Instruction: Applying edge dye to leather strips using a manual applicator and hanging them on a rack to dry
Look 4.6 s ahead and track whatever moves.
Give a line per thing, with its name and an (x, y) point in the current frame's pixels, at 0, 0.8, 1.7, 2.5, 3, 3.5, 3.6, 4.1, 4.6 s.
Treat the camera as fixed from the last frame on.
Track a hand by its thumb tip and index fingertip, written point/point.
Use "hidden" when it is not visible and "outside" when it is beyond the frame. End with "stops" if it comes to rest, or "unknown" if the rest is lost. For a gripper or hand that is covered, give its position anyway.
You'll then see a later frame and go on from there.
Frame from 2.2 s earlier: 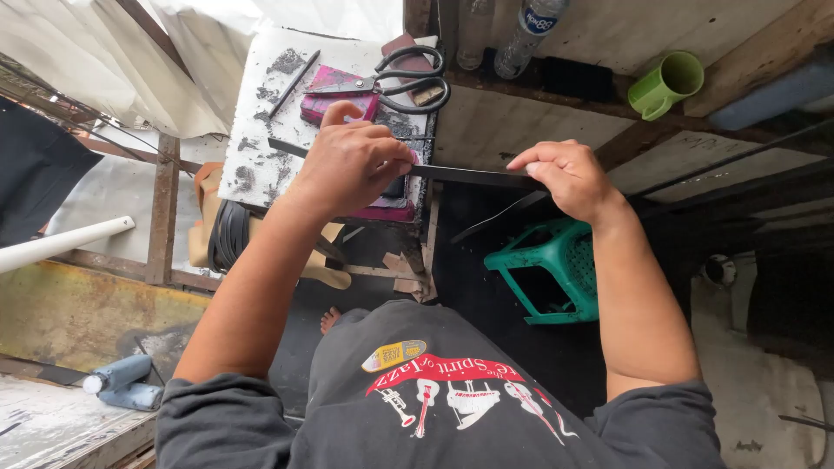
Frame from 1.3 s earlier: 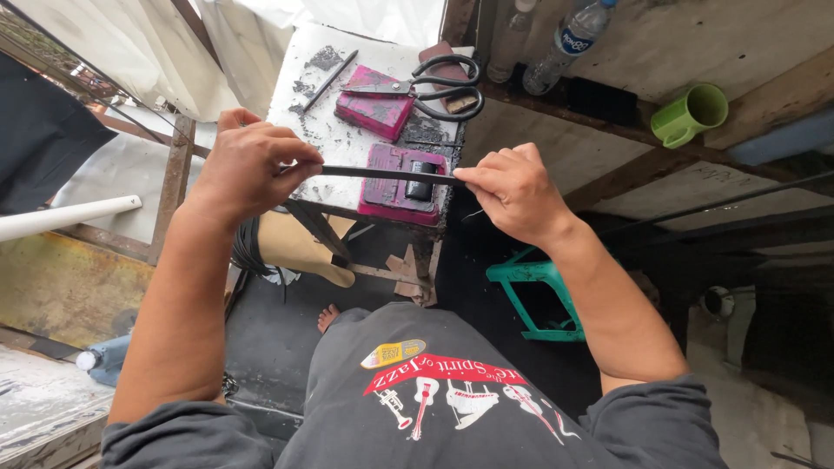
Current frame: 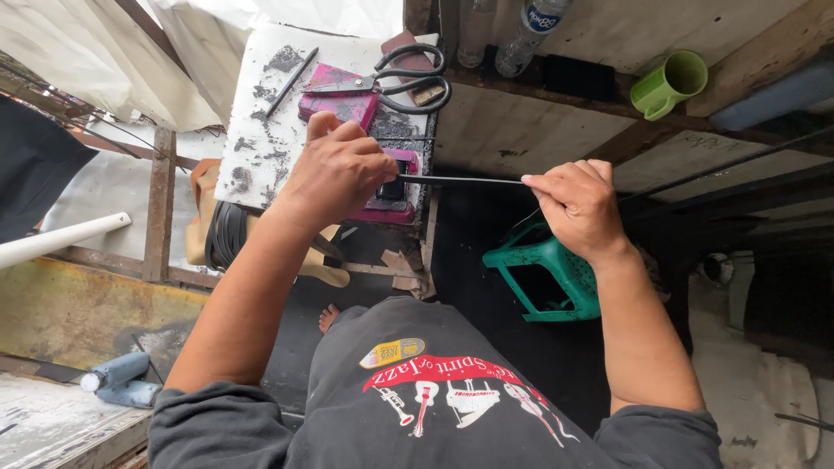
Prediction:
black leather strip: (476, 181) (461, 178) (399, 173) (458, 176) (467, 176) (487, 181) (490, 182) (506, 184) (534, 177)
left hand: (386, 173)/(385, 175) (413, 170)/(409, 165) (335, 165)/(334, 166) (386, 170)/(383, 175) (378, 165)/(376, 180) (392, 167)/(382, 183) (392, 174)/(389, 175) (407, 172)/(406, 177) (423, 175)/(421, 174)
right hand: (535, 185)/(527, 185) (497, 179)/(484, 175) (451, 176)/(443, 173) (505, 180)/(499, 179) (509, 175)/(501, 181) (530, 180)/(521, 187) (532, 181)/(523, 188) (555, 186)/(543, 190) (590, 169)/(581, 169)

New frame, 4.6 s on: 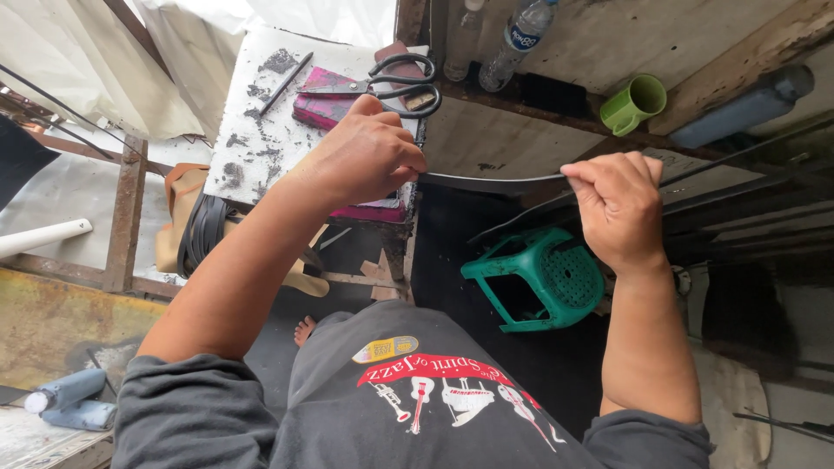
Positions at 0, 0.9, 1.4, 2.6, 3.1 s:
black leather strip: (521, 180) (480, 156) (503, 146) (482, 231) (341, 344)
left hand: (416, 177)/(414, 176) (385, 170)/(386, 171) (423, 188)/(429, 183) (419, 275)/(419, 274) (239, 414)/(246, 404)
right hand: (572, 173)/(564, 172) (514, 147)/(506, 149) (547, 159)/(539, 153) (517, 256)/(509, 246) (400, 340)/(387, 338)

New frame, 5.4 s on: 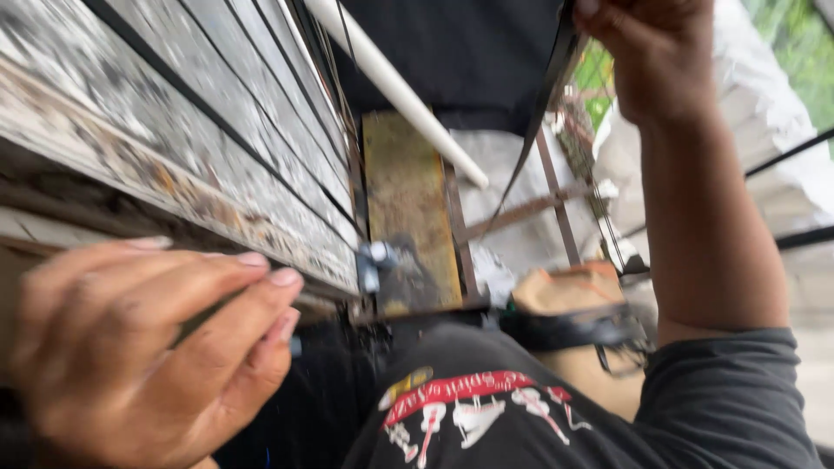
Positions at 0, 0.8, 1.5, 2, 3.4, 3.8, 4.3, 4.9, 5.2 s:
left hand: (284, 315)/(294, 282) outside unknown

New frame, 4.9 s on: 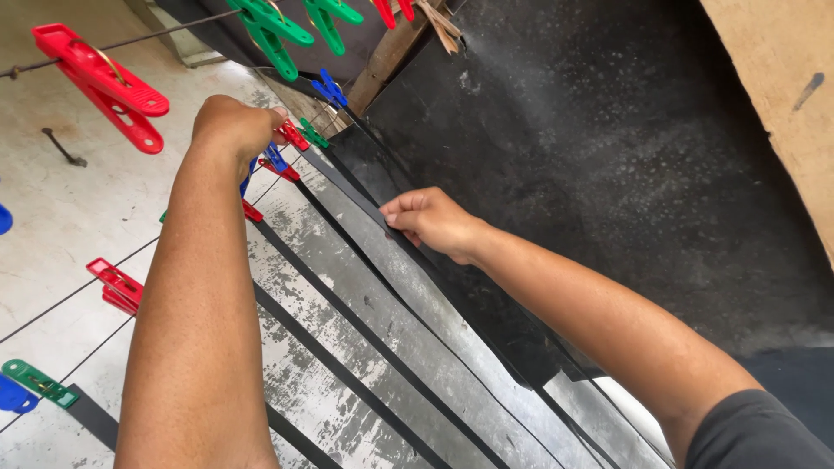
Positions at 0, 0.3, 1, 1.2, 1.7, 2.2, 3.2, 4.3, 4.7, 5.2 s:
black leather strip: (450, 289) (454, 292) (470, 289) (468, 295) (467, 312) (470, 328) (494, 348) hidden hidden hidden
red clothespin: (293, 135) (290, 132) (294, 115) (291, 125) (265, 126) (265, 126) hidden hidden hidden hidden
left hand: (278, 119)/(274, 130) (270, 110)/(259, 121) (286, 114)/(288, 100) (287, 108)/(287, 100) (276, 83)/(263, 92) (301, 114)/(274, 96) (298, 266)/(267, 200) outside outside outside
right hand: (392, 218)/(380, 216) (399, 217)/(390, 217) (396, 200)/(387, 204) (395, 207)/(386, 213) (410, 241)/(400, 243) (446, 268)/(433, 269) (488, 308)/(470, 301) outside unknown

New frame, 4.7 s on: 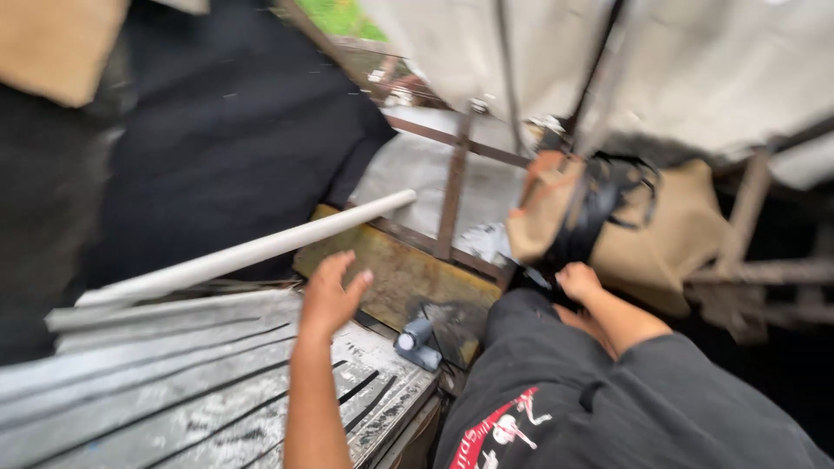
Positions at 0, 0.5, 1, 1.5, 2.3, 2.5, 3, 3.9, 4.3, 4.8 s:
black leather strip: hidden (589, 206) (598, 197) (633, 228) (718, 359) (721, 373) (764, 416) outside outside outside
left hand: (370, 277)/(354, 258) (502, 463)/(493, 451) unknown
right hand: (558, 275)/(561, 277) (584, 224)/(598, 228) (589, 218)/(598, 225) (634, 269)/(626, 275) (818, 463)/outside outside outside outside outside outside

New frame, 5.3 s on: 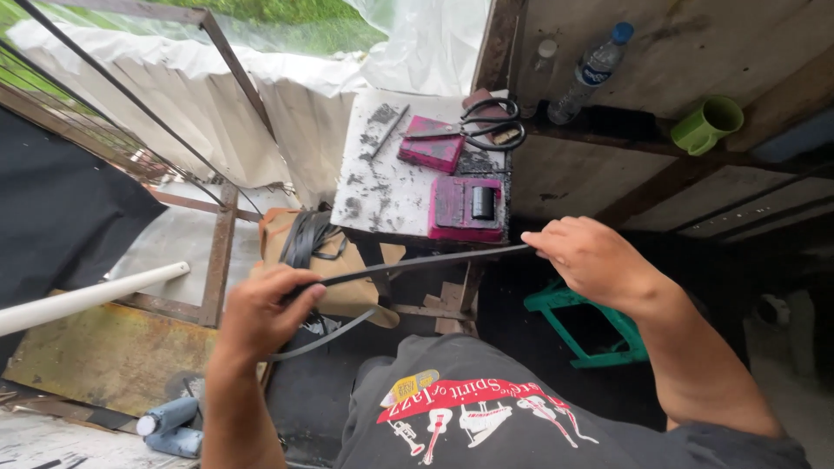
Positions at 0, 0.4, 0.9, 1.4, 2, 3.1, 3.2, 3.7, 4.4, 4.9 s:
black leather strip: (358, 275) (362, 185) (379, 192) (356, 185) (298, 176) (403, 202) (404, 202) (410, 198) (444, 202) (484, 202)
left hand: (322, 290)/(323, 281) (328, 221)/(327, 214) (361, 203)/(364, 197) (333, 194)/(333, 194) (273, 180)/(268, 177) (395, 203)/(396, 194) (396, 202)/(397, 197) (398, 196)/(398, 196) (426, 199)/(428, 201) (458, 200)/(460, 206)
right hand: (538, 247)/(532, 245) (511, 191)/(506, 192) (480, 193)/(483, 192) (483, 198)/(481, 197) (481, 199)/(475, 195) (478, 197)/(476, 202) (478, 197)/(475, 202) (483, 199)/(481, 204) (518, 200)/(514, 206) (556, 196)/(552, 204)

